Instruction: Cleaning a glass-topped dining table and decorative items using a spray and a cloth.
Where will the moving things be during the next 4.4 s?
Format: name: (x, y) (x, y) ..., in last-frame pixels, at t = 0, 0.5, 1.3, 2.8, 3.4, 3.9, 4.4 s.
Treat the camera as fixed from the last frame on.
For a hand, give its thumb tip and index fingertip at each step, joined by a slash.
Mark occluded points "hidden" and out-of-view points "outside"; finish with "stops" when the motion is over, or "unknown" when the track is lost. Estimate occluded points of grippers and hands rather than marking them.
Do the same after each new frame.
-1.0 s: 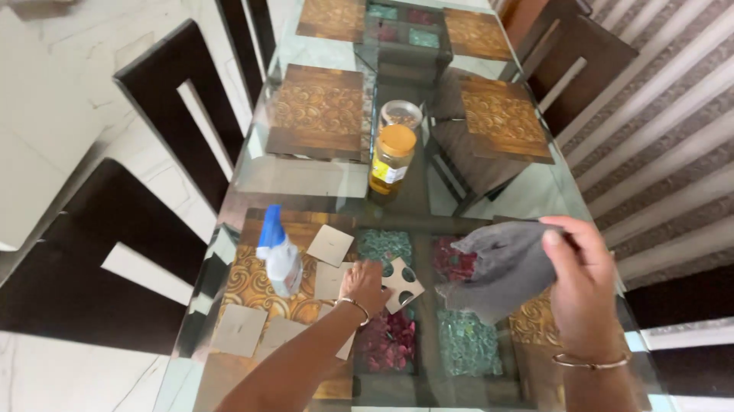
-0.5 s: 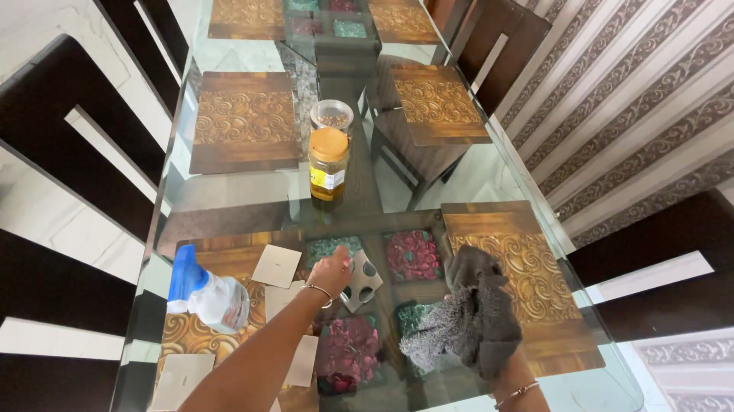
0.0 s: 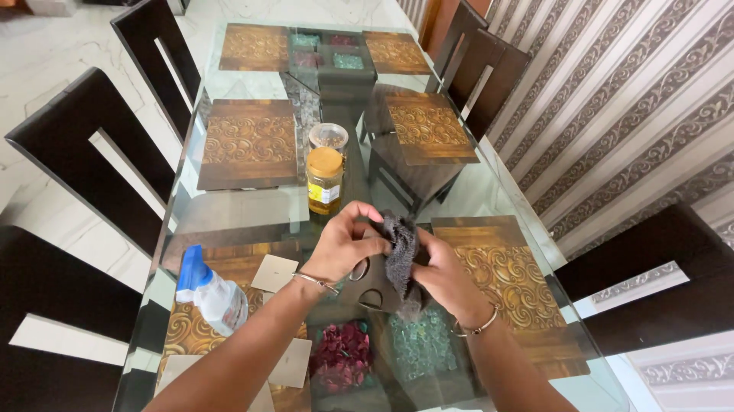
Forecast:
square metal coaster holder: (373, 278) (373, 268) (389, 281) (375, 237) (379, 232) (382, 220) (376, 224)
dark grey cloth: (403, 259) (412, 238) (400, 229) (470, 237) (387, 244) (380, 243) (367, 278)
left hand: (384, 244)/(379, 221) (347, 202)/(389, 234) (374, 225)/(419, 255) (338, 179)/(405, 206) (344, 186)/(405, 200) (354, 173)/(400, 194) (359, 171)/(395, 202)
right hand: (402, 263)/(396, 240) (415, 241)/(409, 210) (410, 232)/(400, 203) (477, 244)/(473, 219) (399, 263)/(393, 234) (391, 274)/(381, 246) (383, 301)/(375, 294)

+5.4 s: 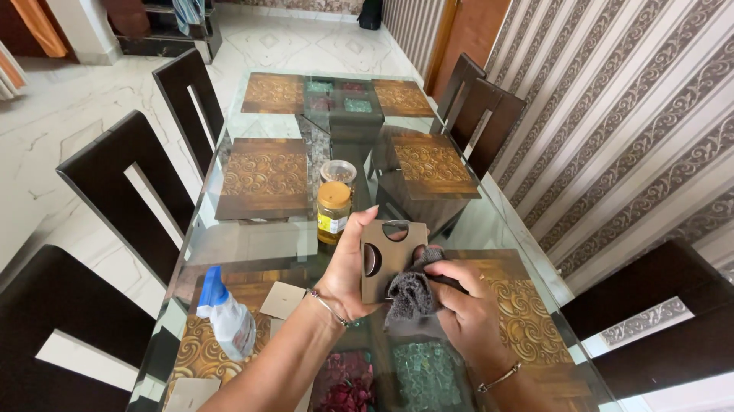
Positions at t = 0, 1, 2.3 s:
square metal coaster holder: (393, 261) (388, 240) (410, 269)
dark grey cloth: (414, 292) (436, 324) (430, 287)
left hand: (369, 206)/(421, 230) (357, 187)/(413, 206) (393, 215)/(415, 238)
right hand: (432, 294)/(425, 281) (456, 300)/(456, 279) (443, 264)/(448, 246)

